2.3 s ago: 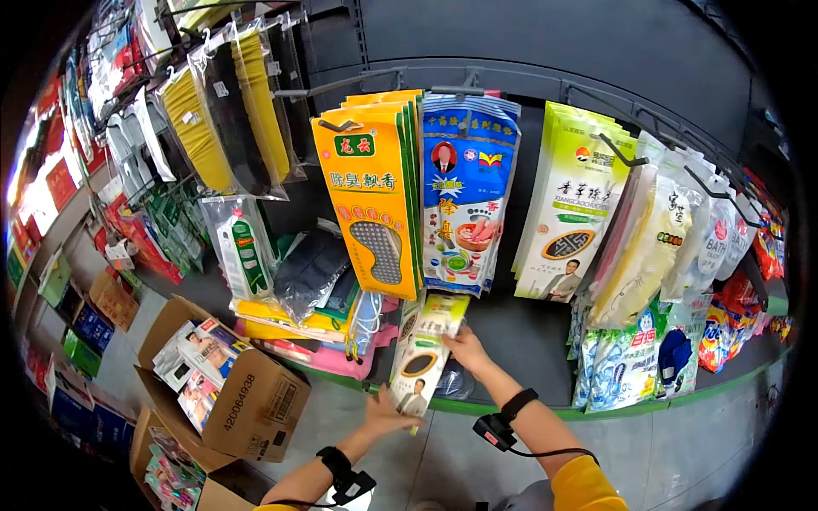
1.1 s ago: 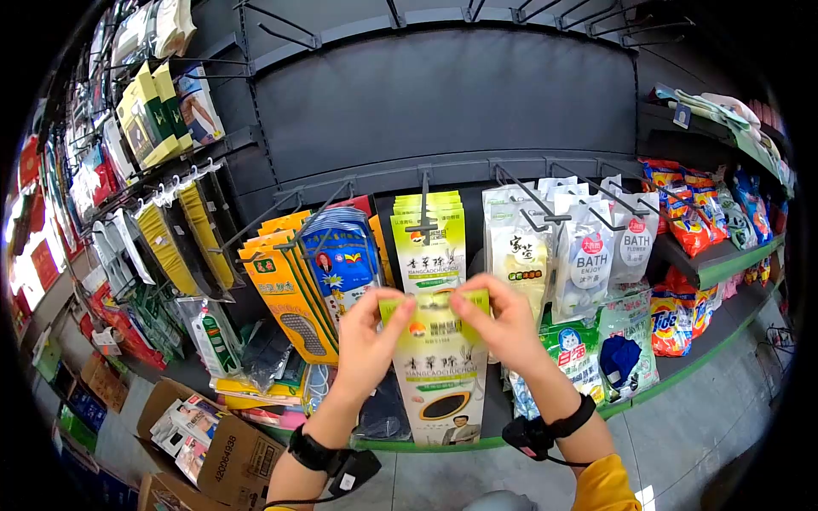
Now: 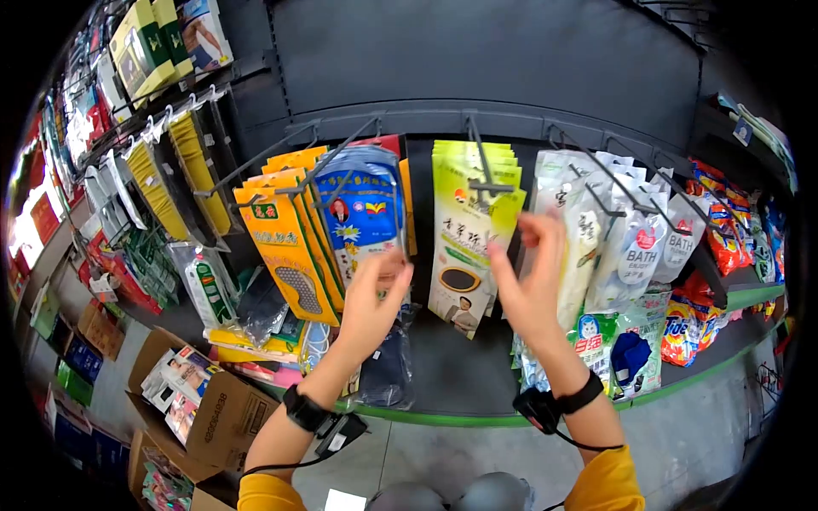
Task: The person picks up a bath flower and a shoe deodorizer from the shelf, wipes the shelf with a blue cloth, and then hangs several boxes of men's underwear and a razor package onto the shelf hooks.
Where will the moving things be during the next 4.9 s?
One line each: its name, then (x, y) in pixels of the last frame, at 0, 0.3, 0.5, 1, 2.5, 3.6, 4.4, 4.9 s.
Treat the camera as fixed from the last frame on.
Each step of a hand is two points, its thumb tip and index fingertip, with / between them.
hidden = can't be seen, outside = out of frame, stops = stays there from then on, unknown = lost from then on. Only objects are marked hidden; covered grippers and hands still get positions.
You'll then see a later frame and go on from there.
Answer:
green and white deodorizing insole pack: hidden (356, 348) (356, 353) (358, 355) (440, 388) (464, 293) (464, 261) (464, 261)
blue cloth: (630, 355) (630, 355) (630, 355) (630, 355) (630, 355) (630, 355) (616, 340) (629, 358)
left hand: (407, 272)/(398, 257) (359, 374)/(343, 370) (359, 374)/(340, 373) (363, 377)/(346, 362) (417, 352)/(418, 335) (451, 199)/(453, 191) (446, 376)/(434, 395) (474, 398)/(471, 391)
right hand: (496, 247)/(522, 217) (408, 358)/(421, 367) (378, 375)/(392, 385) (361, 365)/(366, 359) (491, 348)/(488, 326) (507, 193)/(505, 193) (632, 350)/(652, 332) (634, 349)/(639, 340)

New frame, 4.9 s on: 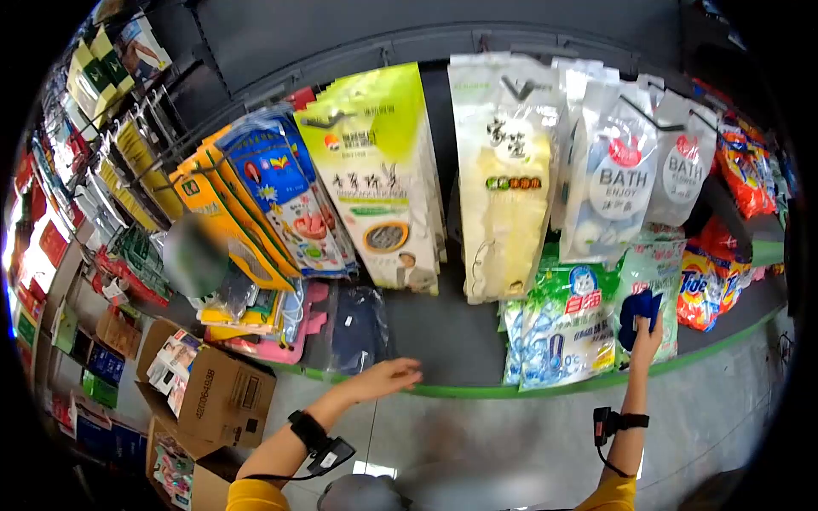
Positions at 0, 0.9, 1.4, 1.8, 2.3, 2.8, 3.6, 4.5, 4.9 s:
blue cloth: (638, 317) (488, 323) (354, 354) (455, 346) (377, 345) (470, 313) (386, 296) (369, 312) (389, 319)
navy item in clear plastic bag: (359, 330) (335, 311) (319, 312) (317, 309) (317, 307) (312, 307) (308, 311) (281, 308) (298, 307)
left hand: (427, 364)/(431, 355) (342, 358)/(345, 344) (308, 348)/(311, 327) (304, 343)/(306, 324) (304, 342)/(304, 324) (303, 342)/(302, 324) (300, 343)/(303, 319) (265, 320)/(267, 298) (285, 329)/(291, 308)
right hand: (638, 309)/(646, 297) (470, 333)/(475, 307) (349, 361)/(330, 348) (454, 356)/(441, 332) (348, 360)/(342, 340) (462, 320)/(466, 294) (392, 290)/(391, 278) (332, 323)/(323, 315) (392, 320)/(380, 299)

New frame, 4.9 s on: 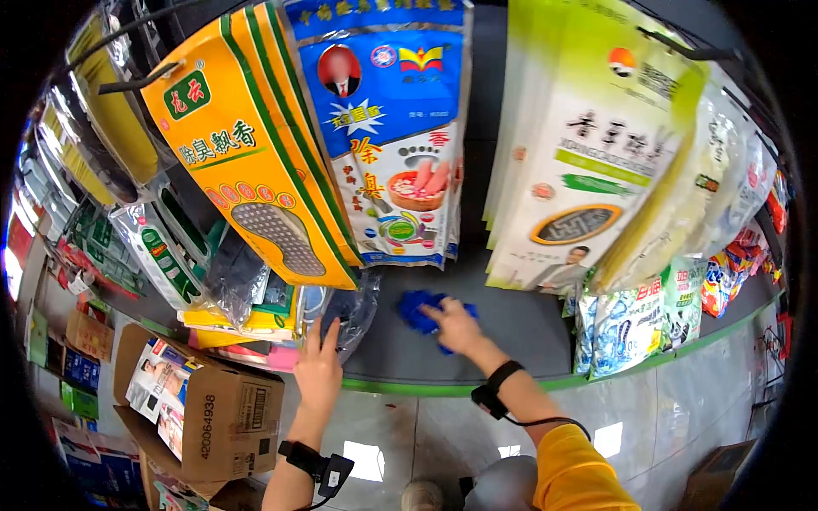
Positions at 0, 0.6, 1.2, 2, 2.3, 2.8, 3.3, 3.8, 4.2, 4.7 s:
blue cloth: (428, 313) (537, 321) (538, 341) (544, 359) (515, 399) (512, 406) (439, 435) (429, 449) (461, 419) (473, 447)
navy item in clear plastic bag: (345, 317) (397, 312) (425, 315) (478, 330) stops
left hand: (328, 348)/(337, 319) (418, 362)/(430, 333) (457, 355)/(406, 315) (549, 387)/(536, 353) (500, 420)/(505, 404) (441, 426)/(437, 410) (414, 446)/(440, 423) (438, 447)/(436, 429) (442, 403)/(441, 397) (487, 451)/(498, 434)
right hand: (454, 319)/(439, 295) (544, 346)/(541, 319) (554, 357)/(544, 336) (581, 345)/(565, 348) (576, 398)/(565, 392) (591, 416)/(599, 400) (578, 423)/(555, 394) (472, 466)/(451, 425) (537, 404)/(529, 394) (500, 447)/(480, 416)

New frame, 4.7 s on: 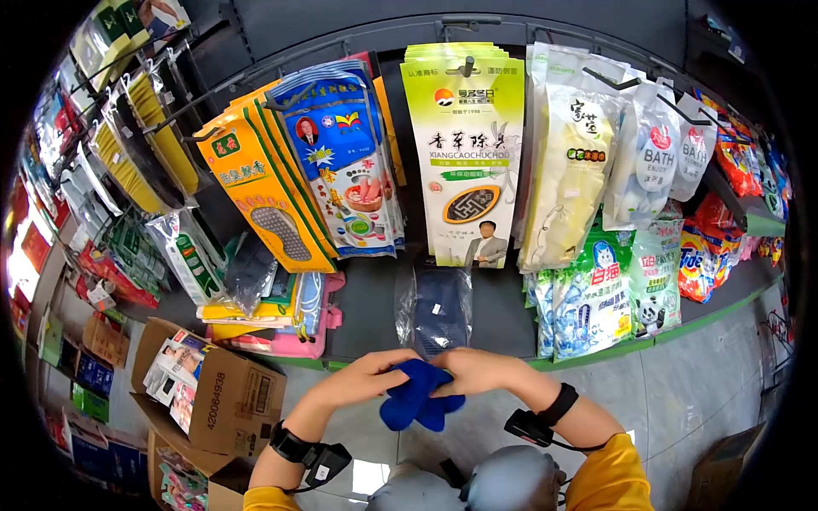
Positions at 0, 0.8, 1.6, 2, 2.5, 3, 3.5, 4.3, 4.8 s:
blue cloth: (419, 395) (416, 393) (376, 333) (378, 340) stops
left hand: (409, 375)/(422, 367) (415, 395)/(410, 373) (366, 326)/(345, 304) (391, 245)/(382, 214) (369, 291)/(375, 265) (210, 496)/(204, 483) (190, 442)/(177, 430) (204, 435)/(202, 431) (201, 440)/(201, 437)
right hand: (437, 390)/(420, 363) (443, 364)/(430, 359) (503, 348)/(503, 338) (547, 327)/(547, 316) (448, 264)/(464, 269) (315, 413)/(318, 406) (330, 412)/(338, 399) (313, 448)/(326, 430) (236, 459)/(250, 444)

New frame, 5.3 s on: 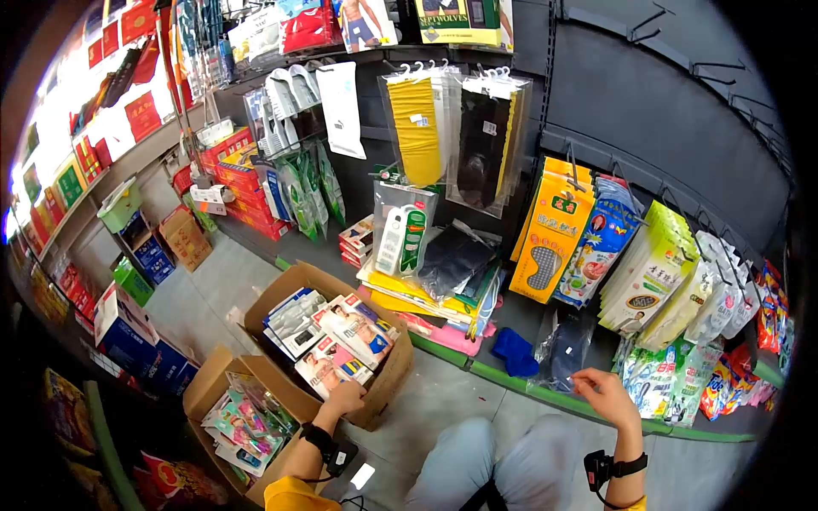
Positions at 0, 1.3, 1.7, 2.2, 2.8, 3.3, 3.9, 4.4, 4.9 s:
red and white men's underwear box: (332, 368) (389, 302) (575, 130) (619, 102) outside (562, 6) (560, 21) (559, 33) (558, 28)
left hand: (358, 399)/(359, 395) (358, 323)/(345, 306) (530, 151)/(503, 155) (574, 104)/(559, 116) outside/(532, 8) (529, 13)/(524, 28) (536, 23)/(524, 27) (547, 32)/(533, 32) (547, 12)/(544, 17)
right hand: (580, 381)/(577, 377) (509, 268)/(496, 257) (611, 119)/(598, 130) (646, 98)/(636, 115) outside/(606, 4) outside/(589, 14) (578, 14)/(586, 31) (574, 27)/(583, 40) (589, 41)/(590, 41)

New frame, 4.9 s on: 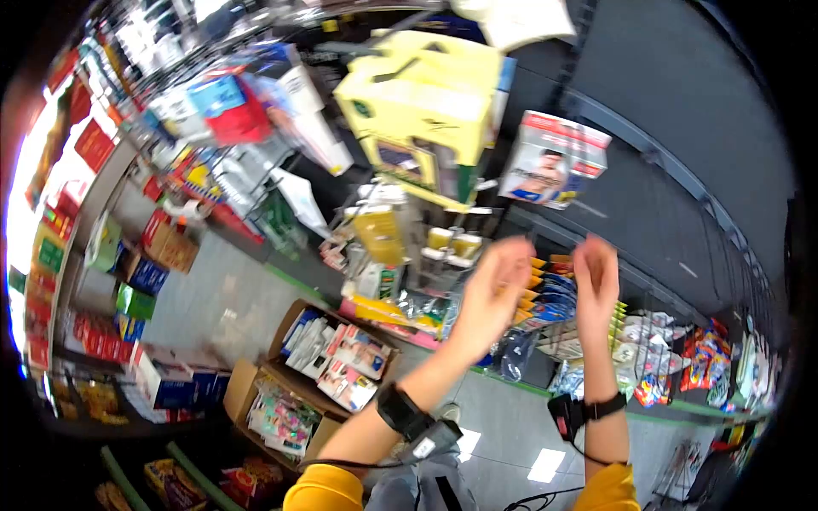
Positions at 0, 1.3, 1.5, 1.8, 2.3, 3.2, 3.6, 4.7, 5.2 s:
red and white men's underwear box: (360, 351) (358, 350) (354, 351) (334, 348) (420, 373) (551, 253) (550, 245) (548, 198) (532, 202)
left hand: (531, 290)/(531, 269) (352, 352)/(343, 355) (351, 358)/(343, 361) (329, 364)/(319, 359) (379, 358)/(361, 330) unknown
right hand: (573, 275)/(578, 262) (369, 358)/(368, 347) (365, 355)/(366, 341) (347, 349)/(354, 318) (438, 366)/(484, 311) (586, 248)/(620, 213) (581, 239)/(612, 204) (582, 211)/(614, 193) (395, 365)/(396, 362)

